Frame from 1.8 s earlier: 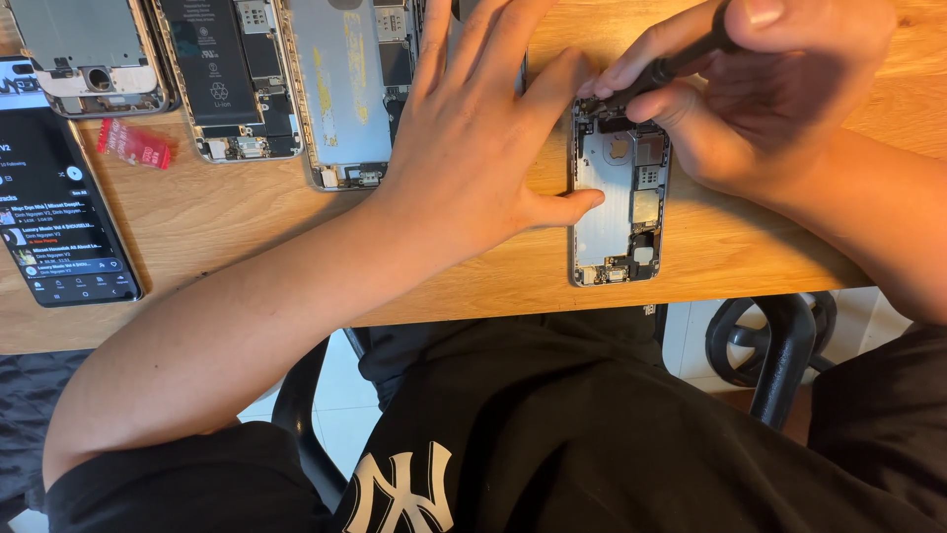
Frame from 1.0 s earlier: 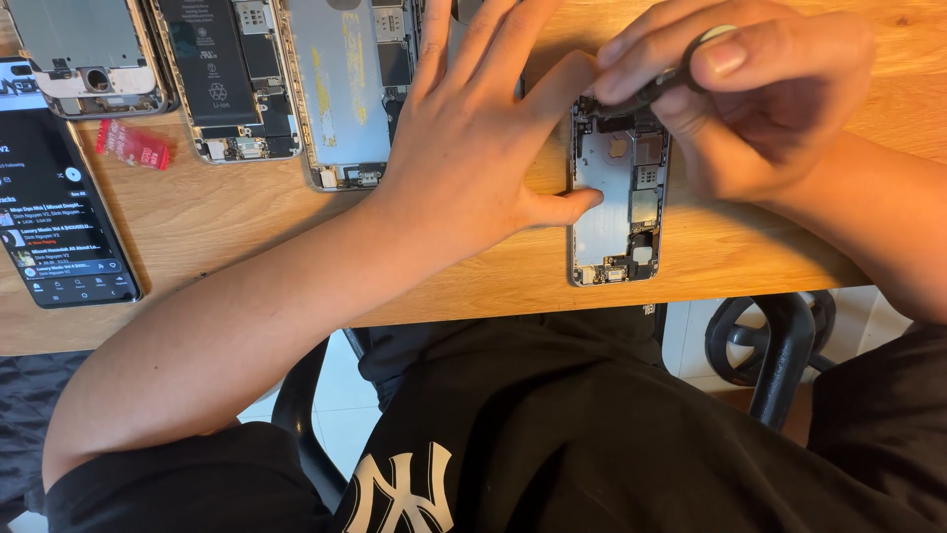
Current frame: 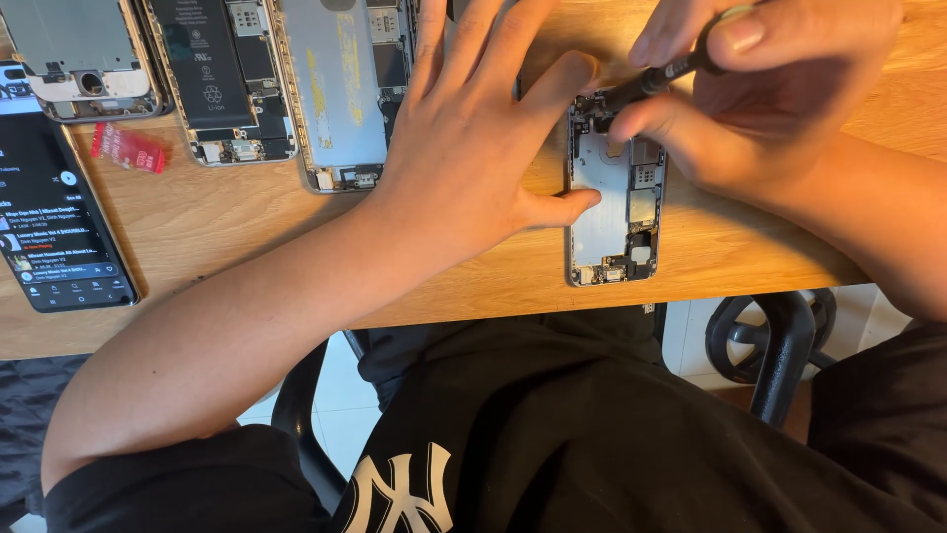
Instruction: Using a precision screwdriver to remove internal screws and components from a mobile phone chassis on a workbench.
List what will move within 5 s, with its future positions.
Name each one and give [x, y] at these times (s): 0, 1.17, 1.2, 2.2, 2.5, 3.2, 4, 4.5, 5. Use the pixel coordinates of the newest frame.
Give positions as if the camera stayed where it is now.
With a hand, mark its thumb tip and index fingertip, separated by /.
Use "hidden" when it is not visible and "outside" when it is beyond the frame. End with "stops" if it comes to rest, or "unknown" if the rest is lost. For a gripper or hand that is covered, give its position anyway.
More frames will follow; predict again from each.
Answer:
black precision screwdriver: [667, 73] [694, 42] [702, 28] [657, 80] [660, 86] [658, 59] [667, 63] [662, 19] [653, 30]
left hand: [594, 189]/[577, 83] [595, 132]/[574, 141] [596, 136]/[576, 147] [593, 192]/[563, 86] [595, 194]/[567, 85] [595, 198]/[568, 89] [597, 195]/[570, 83] [595, 196]/[562, 87] [596, 162]/[565, 83]
right hand: [630, 112]/[730, 39] [680, 52]/outside [689, 44]/outside [603, 117]/[714, 44] [622, 120]/[703, 56] [633, 86]/[722, 27] [640, 93]/[750, 30] [653, 40]/outside [638, 61]/outside

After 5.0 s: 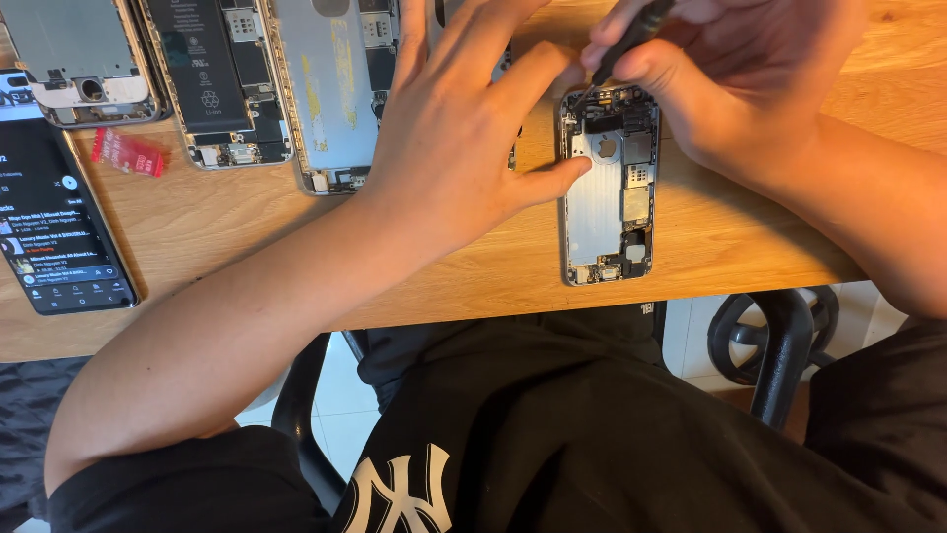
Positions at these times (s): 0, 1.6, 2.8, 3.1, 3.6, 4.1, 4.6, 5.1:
black precision screwdriver: [639, 30] [765, 10] [771, 50] [758, 63] [777, 46] [731, 93] [721, 121] [724, 146]
small open phone chassis with silver interior: [608, 187] [612, 184] [613, 180] [614, 180] [610, 171] [599, 135] stops
left hand: [589, 160]/[556, 82] [619, 255]/[618, 70] [613, 257]/[614, 80] [614, 258]/[613, 77] [606, 277]/[610, 90] [591, 245]/[602, 46] [591, 245]/[606, 47] [597, 240]/[597, 35]
right hand: [626, 60]/outside [761, 23]/outside [730, 74]/[866, 14] [725, 90]/[844, 29] [724, 75]/outside [685, 128]/[803, 40] [693, 155]/[779, 111] [688, 170]/[762, 163]

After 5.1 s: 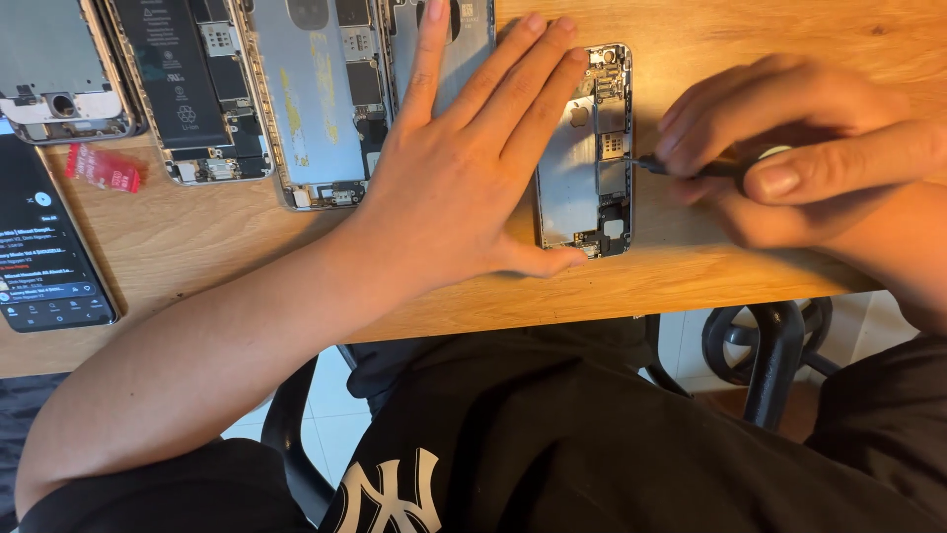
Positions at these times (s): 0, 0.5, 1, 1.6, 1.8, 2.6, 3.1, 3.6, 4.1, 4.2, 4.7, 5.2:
black precision screwdriver: [707, 167] [708, 144] [709, 146] [719, 123] [716, 135] [749, 91] [727, 123] [677, 185] [667, 198] [664, 198] [682, 229] [684, 241]
small open phone chassis with silver interior: [584, 152] [584, 152] [585, 150] [585, 149] [585, 150] [582, 160] [582, 155] [584, 154] [581, 153] [581, 153] [585, 159] [590, 189]
left hand: [581, 256]/[578, 50] [581, 251]/[571, 45] [582, 252]/[573, 45] [584, 250]/[575, 46] [583, 251]/[576, 45] [600, 164]/[567, 166] [585, 147]/[566, 147] [567, 159]/[569, 153] [565, 165]/[566, 170] [566, 166]/[569, 168] [568, 173]/[582, 167] outside
right hand: [672, 188]/[744, 188] [675, 182]/[788, 133] [694, 167]/[769, 141] [705, 154]/[791, 94] [700, 148]/[773, 117] [693, 116]/[789, 46] [689, 144]/[707, 82] [643, 220]/[714, 174] [640, 217]/[705, 191] [638, 218]/[708, 195] [672, 266]/[713, 247] [649, 262]/[721, 261]

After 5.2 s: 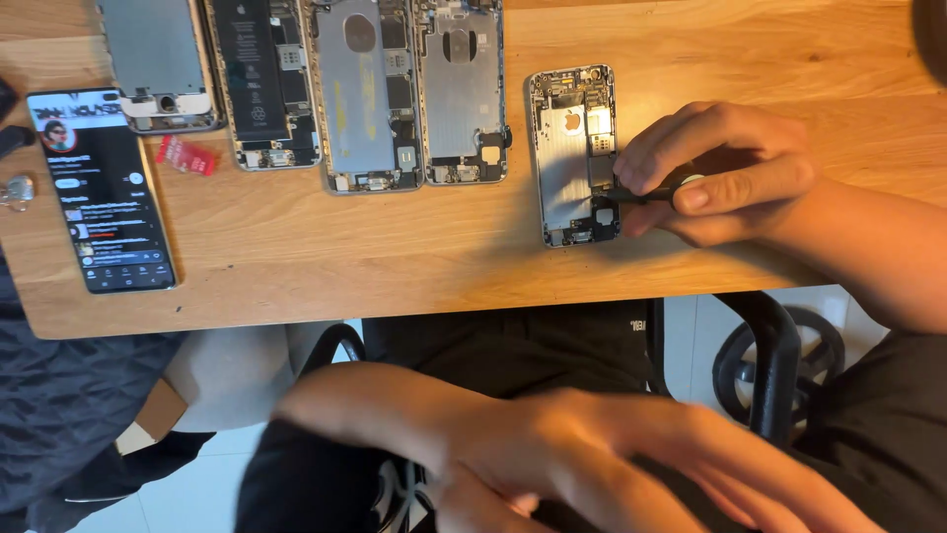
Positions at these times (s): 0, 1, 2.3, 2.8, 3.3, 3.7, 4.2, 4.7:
black precision screwdriver: [650, 195] [656, 193] [647, 173] [627, 163] [675, 98] [668, 132] [654, 145] [656, 162]
left hand: [711, 464]/[750, 488] [603, 195]/[605, 54] [577, 244]/[588, 99] [575, 244]/[589, 101] [597, 169]/[582, 160] [568, 121]/[550, 120] [594, 188]/[599, 184] [599, 189]/[585, 187]
right hand: [626, 223]/[675, 201] [638, 219]/[684, 198] [657, 192]/[665, 178] [622, 201]/[647, 155] [638, 144]/[739, 47] [647, 155]/[704, 89] [634, 168]/[679, 123] [631, 187]/[682, 148]

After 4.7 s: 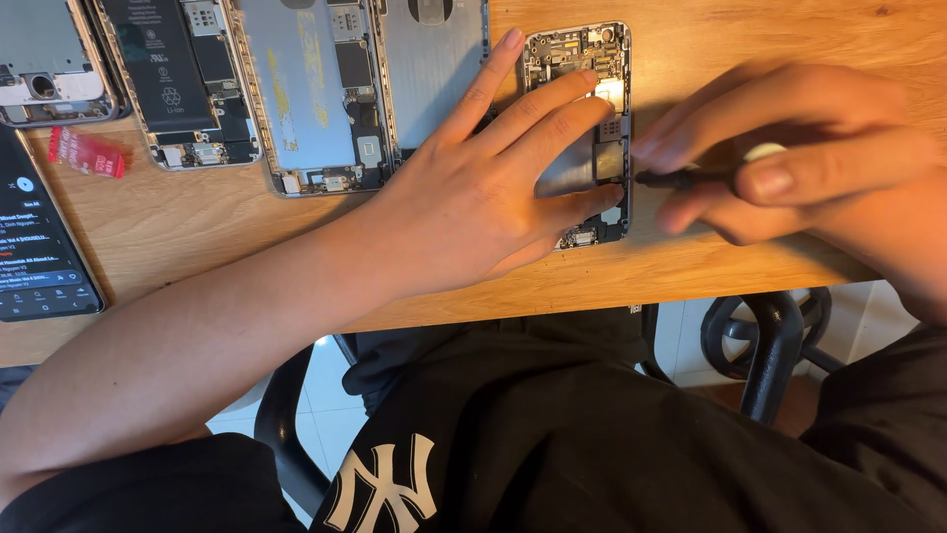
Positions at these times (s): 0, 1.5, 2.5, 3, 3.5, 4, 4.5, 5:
black precision screwdriver: [692, 178] [697, 180] [745, 62] [694, 139] [676, 164] [686, 208] [671, 208] [671, 195]
left hand: [613, 198]/[595, 195] [577, 251]/[599, 74] [598, 191]/[589, 123] [565, 115]/[559, 63] [555, 142]/[566, 64] [552, 144]/[571, 70] [583, 181]/[593, 160] [565, 181]/[598, 163]
right hand: [654, 201]/[735, 171] [676, 213]/[740, 188] [693, 107]/outside [670, 147]/[789, 76] [666, 180]/[727, 151] [666, 222]/[717, 233] [665, 245]/[713, 224] [662, 209]/[695, 211]

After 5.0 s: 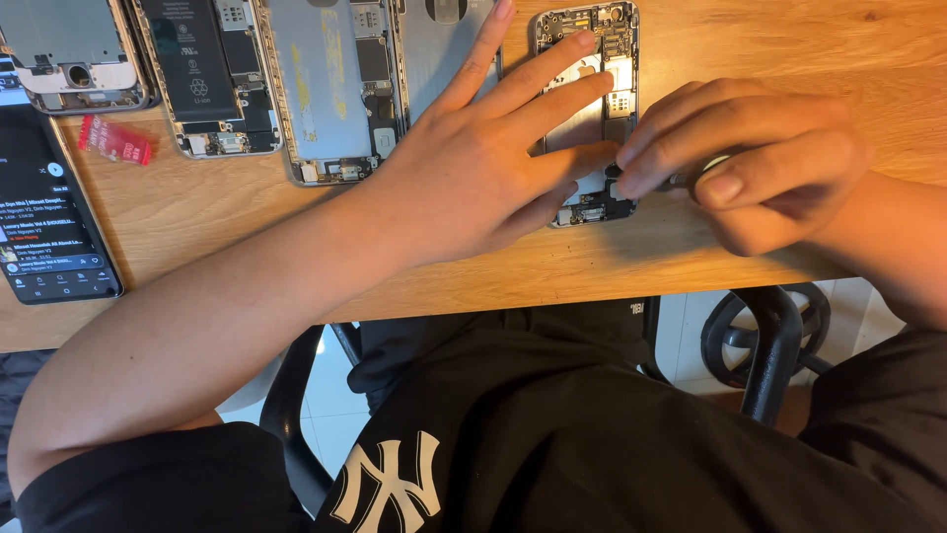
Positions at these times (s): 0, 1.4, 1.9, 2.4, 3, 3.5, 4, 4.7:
black precision screwdriver: [676, 179] [658, 180] [648, 195] [662, 216] [667, 206] [665, 214] [636, 191] [729, 77]
left hand: [574, 171]/[606, 154] [564, 132]/[575, 100] [563, 134]/[576, 99] [562, 134]/[578, 97] [561, 141]/[578, 95] [566, 135]/[577, 100] [559, 141]/[580, 102] [583, 136]/[570, 127]
right hand: [667, 195]/[699, 191] [631, 214]/[697, 166] [625, 221]/[679, 204] [664, 258]/[681, 246] [657, 233]/[697, 228] [668, 239]/[692, 234] [636, 219]/[660, 188] [673, 100]/[845, 2]

